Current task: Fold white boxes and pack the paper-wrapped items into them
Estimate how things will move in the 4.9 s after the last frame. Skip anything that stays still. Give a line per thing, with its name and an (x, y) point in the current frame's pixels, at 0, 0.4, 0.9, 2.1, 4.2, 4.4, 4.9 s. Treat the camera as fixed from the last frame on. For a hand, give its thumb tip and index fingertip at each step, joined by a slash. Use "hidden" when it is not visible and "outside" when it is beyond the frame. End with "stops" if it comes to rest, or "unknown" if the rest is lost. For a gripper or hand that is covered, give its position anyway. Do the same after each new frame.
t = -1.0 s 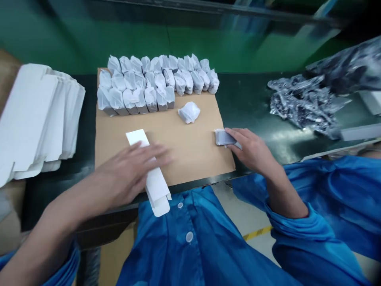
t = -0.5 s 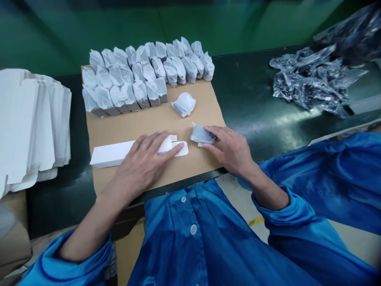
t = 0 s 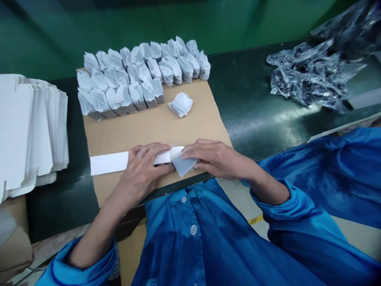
long white cardboard box: (132, 160) (125, 161) (118, 169) (79, 192) (270, 119) (270, 119) hidden
paper-wrapped item: (185, 161) (174, 151) (169, 154) hidden hidden hidden hidden
long white cardboard box: (12, 133) (12, 133) (12, 133) (12, 133) (8, 135) (102, 133) (161, 167)
left hand: (163, 164)/(171, 168) (158, 163)/(164, 169) (159, 168)/(167, 169) (156, 182)/(160, 174) (4, 171)/(11, 165) (103, 177)/(91, 167) (126, 168)/(132, 162)
right hand: (190, 163)/(176, 158) (182, 154)/(174, 147) (174, 159)/(164, 153) (156, 179)/(147, 152) (189, 146)/(180, 126) (122, 161)/(123, 139) (172, 177)/(161, 147)

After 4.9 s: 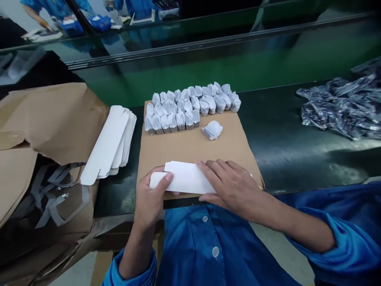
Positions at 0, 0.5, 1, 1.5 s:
long white cardboard box: (193, 177) (208, 177) (184, 176) (199, 189)
left hand: (171, 171)/(172, 169) (176, 175)/(178, 171) (199, 168)/(173, 149) (203, 182)/(195, 167)
right hand: (202, 188)/(197, 160) (217, 178)/(205, 167) (195, 193)/(190, 162) (203, 148)/(205, 158)

